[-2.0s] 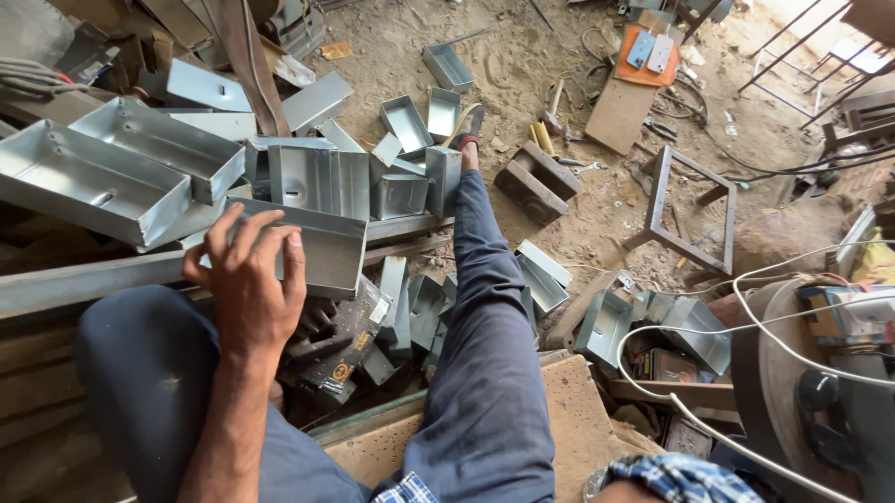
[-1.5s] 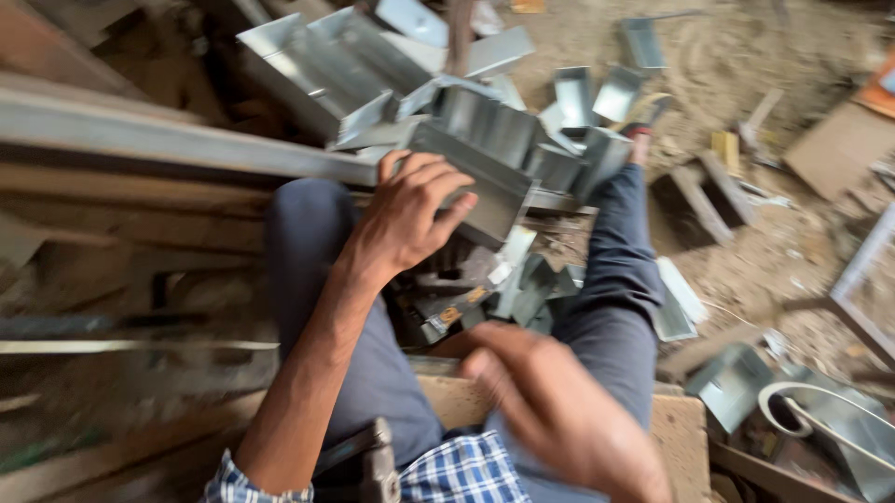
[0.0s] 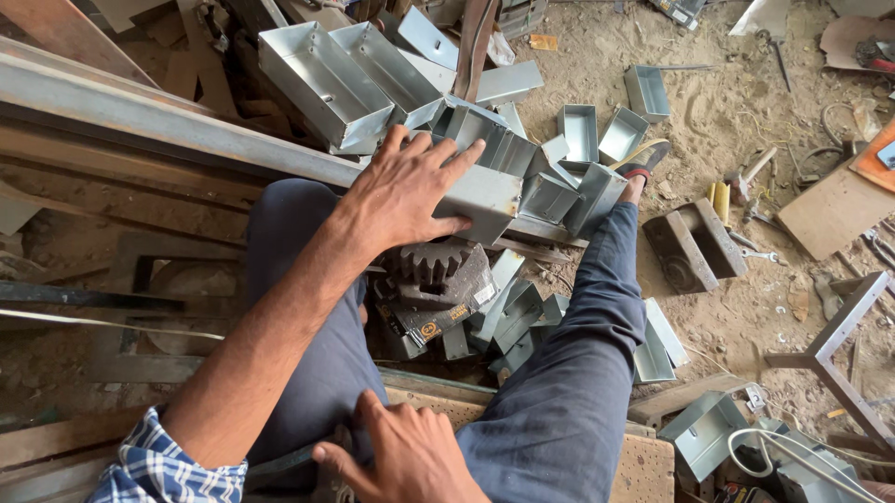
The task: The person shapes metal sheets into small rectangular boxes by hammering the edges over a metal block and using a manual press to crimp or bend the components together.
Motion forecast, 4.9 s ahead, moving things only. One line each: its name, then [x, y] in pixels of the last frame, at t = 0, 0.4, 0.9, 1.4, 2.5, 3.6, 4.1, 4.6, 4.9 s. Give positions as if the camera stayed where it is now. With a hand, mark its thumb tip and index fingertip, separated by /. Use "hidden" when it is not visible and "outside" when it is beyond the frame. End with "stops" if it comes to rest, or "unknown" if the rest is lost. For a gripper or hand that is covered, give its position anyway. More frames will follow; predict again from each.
galvanized sheet-metal box: [459, 196] [466, 204] [444, 204] [427, 211] [437, 204] [437, 204] [437, 204] [429, 195] [422, 189]
black-handled hammer: [336, 468] [336, 468] [336, 468] [336, 468] [298, 498] [546, 360] [627, 316] [556, 232] [582, 138]
metal punch with flat dark handle: [291, 462] [324, 451] [495, 329] [431, 297] [424, 287] stops
left hand: [466, 238]/[475, 141] [461, 233]/[473, 141] [397, 210]/[433, 168] [383, 206]/[431, 168] [409, 259]/[440, 227] [541, 416]/[516, 389] [485, 242]/[482, 120] [448, 240]/[416, 192] [441, 241]/[413, 202]
right hand: [319, 456]/[377, 429] [322, 466]/[330, 439] [489, 338]/[490, 315] [430, 304]/[440, 279] [316, 477]/[307, 475] [592, 363]/[579, 308] [630, 334]/[588, 323] [568, 261]/[554, 270] [578, 190]/[570, 203]

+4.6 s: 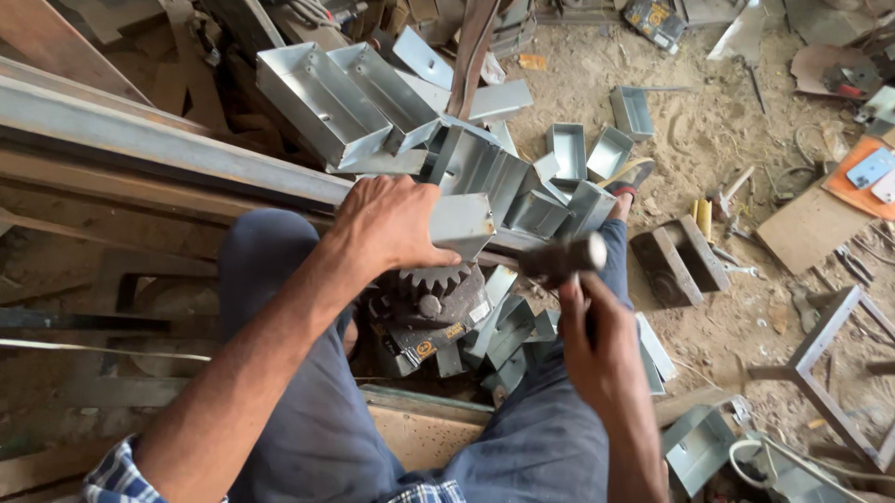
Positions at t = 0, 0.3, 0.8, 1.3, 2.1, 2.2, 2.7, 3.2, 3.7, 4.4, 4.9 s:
galvanized sheet-metal box: [441, 224] [433, 217] [419, 217] [418, 223] [416, 226] [398, 206] [378, 198] [372, 201] [364, 199] [361, 205] [346, 212]
black-handled hammer: [564, 260] [601, 178] [591, 169] [524, 142] [610, 237] [605, 225] [752, 56] [678, 119] [559, 199] [586, 124] [468, 161]
left hand: [447, 261]/[415, 212] [440, 262]/[412, 222] [435, 264]/[413, 229] [433, 260]/[408, 230] [468, 270]/[416, 164] [476, 246]/[400, 151] [469, 237]/[384, 164] stops
right hand: [570, 286]/[554, 293] [583, 218]/[573, 229] [572, 215]/[568, 222] [561, 162]/[553, 164] [621, 265]/[590, 282] [611, 266]/[582, 279] [679, 173]/[657, 178] [647, 195]/[633, 197] [572, 237]/[568, 245] [585, 203]/[577, 206] [497, 198]/[504, 202]

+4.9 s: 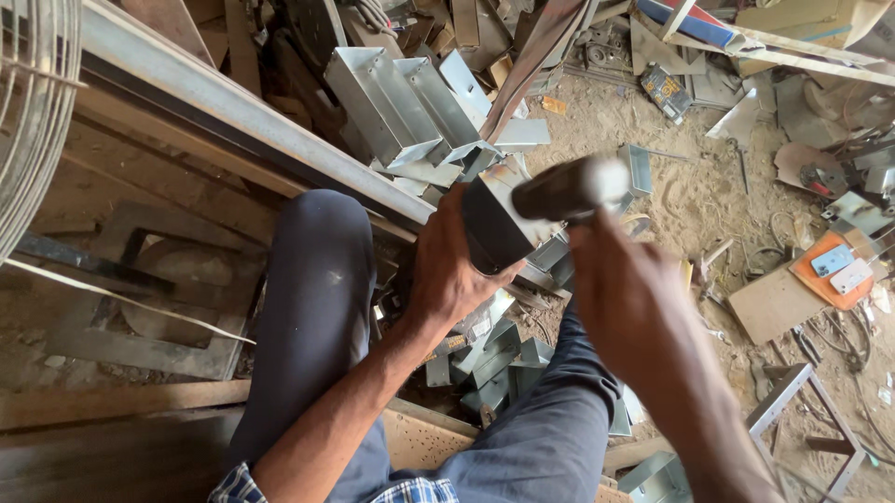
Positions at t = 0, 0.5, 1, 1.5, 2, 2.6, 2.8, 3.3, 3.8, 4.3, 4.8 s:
galvanized sheet-metal box: [503, 217] [506, 216] [504, 215] [511, 218] [511, 216] [513, 216] [505, 211] [498, 193] [477, 240] [458, 240] [450, 230]
black-handled hammer: [569, 190] [565, 146] [564, 170] [597, 239] [654, 236] [607, 237] [604, 262] [614, 262] [628, 244] [702, 179] [595, 201]
left hand: [523, 258]/[464, 180] [521, 260]/[466, 180] [523, 260]/[466, 179] [523, 263]/[470, 182] [524, 264]/[469, 184] [522, 268]/[469, 184] [515, 261]/[463, 179] [486, 254]/[456, 153] [489, 271]/[488, 213] [464, 225]/[467, 210] [487, 234]/[471, 175]
right hand: [591, 228]/[585, 233] [564, 196]/[568, 197] [572, 214]/[590, 223] [605, 273]/[617, 279] [626, 276]/[632, 274] [610, 278]/[606, 285] [604, 296]/[591, 324] [630, 289]/[596, 311] [631, 267]/[596, 282] [672, 221]/[633, 236] [606, 241]/[609, 236]

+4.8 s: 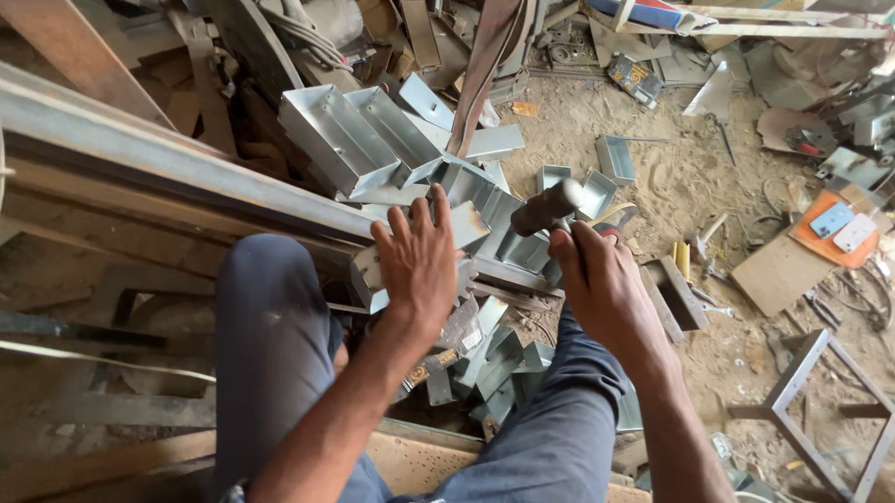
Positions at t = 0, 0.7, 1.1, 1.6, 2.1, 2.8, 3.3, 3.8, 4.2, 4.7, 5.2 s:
galvanized sheet-metal box: [422, 251] [440, 234] [441, 233] [442, 229] [434, 266] [427, 252] [433, 237] [429, 240] [426, 239] [429, 239] [435, 243]
black-handled hammer: [547, 208] [649, 214] [635, 213] [602, 248] [565, 322] [546, 331] [540, 309] [515, 215] [632, 166] [543, 292] [538, 348]
left hand: [460, 251]/[435, 195] [436, 215]/[430, 211] [438, 213]/[434, 206] [440, 211]/[433, 200] [423, 209]/[479, 226] [452, 279]/[425, 235] [451, 267]/[433, 221] [446, 265]/[429, 225] [440, 263]/[428, 224] [454, 267]/[430, 226] [469, 268]/[438, 227]
right hand: [560, 247]/[567, 240] [613, 255]/[594, 263] [603, 260]/[588, 270] [602, 279]/[572, 296] [569, 333]/[553, 341] [546, 341]/[537, 343] [541, 320]/[529, 328] [527, 250]/[533, 247] [602, 223]/[598, 221] [546, 307]/[536, 325] [537, 347]/[535, 355]

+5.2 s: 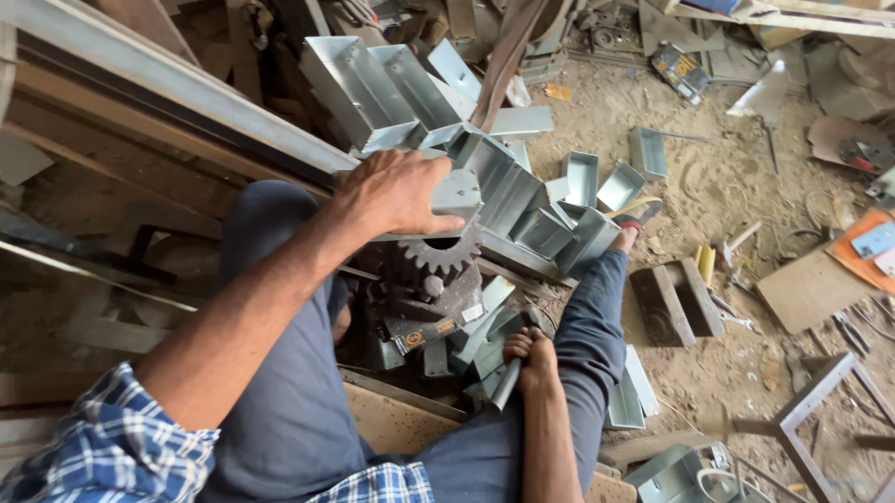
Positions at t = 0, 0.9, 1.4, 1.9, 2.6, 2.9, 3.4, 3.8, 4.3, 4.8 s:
right hand: [529, 323]/[526, 329] [530, 322]/[525, 329] [527, 322]/[523, 329] [526, 322]/[523, 329] [529, 321]/[525, 329] [528, 321]/[525, 329] [529, 321]/[524, 328] [529, 321]/[524, 329] [524, 317]/[521, 326] [518, 307]/[514, 316]

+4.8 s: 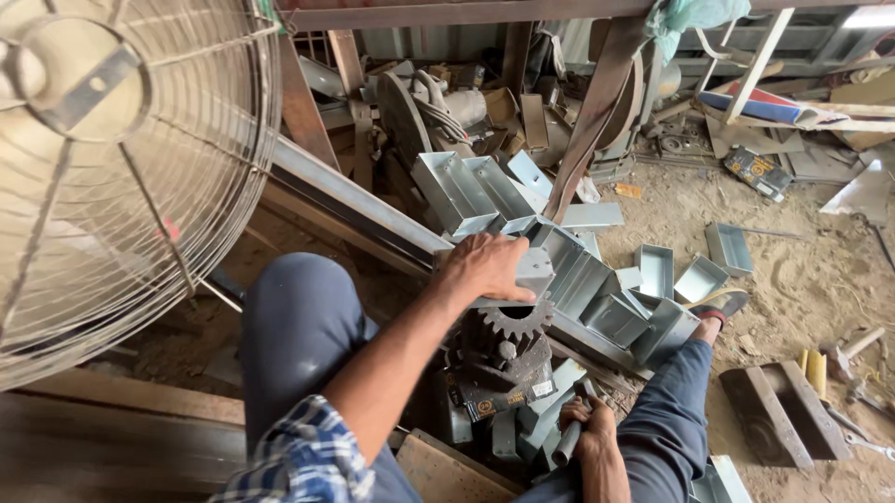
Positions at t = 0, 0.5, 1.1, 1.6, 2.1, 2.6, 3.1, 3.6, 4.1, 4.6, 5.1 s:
galvanized sheet-metal box: [501, 274] [498, 271] [511, 281] [508, 284] [506, 290] [489, 287] [501, 293] [513, 288] [536, 267] [559, 276] [528, 258]
black-handled hammer: [585, 393] [588, 398] [587, 396] [597, 408] [595, 405] [591, 411] [603, 408] [617, 394] [627, 249] [634, 232] [642, 238]
left hand: [526, 299]/[506, 256] [530, 299]/[509, 255] [538, 275]/[530, 265] [527, 290]/[513, 272] [526, 281]/[517, 270] [534, 306]/[504, 246] [527, 310]/[499, 241] [522, 315]/[509, 252] [554, 320]/[529, 247] [569, 329]/[530, 210] [558, 308]/[511, 212]
right hand: [586, 387]/[582, 396] [586, 392]/[584, 402] [583, 388]/[581, 398] [592, 395]/[590, 408] [593, 398]/[589, 408] [590, 399]/[587, 416] [605, 403]/[593, 417] [623, 397]/[599, 419] [588, 295]/[604, 278] [575, 313]/[609, 260] [565, 283]/[609, 260]

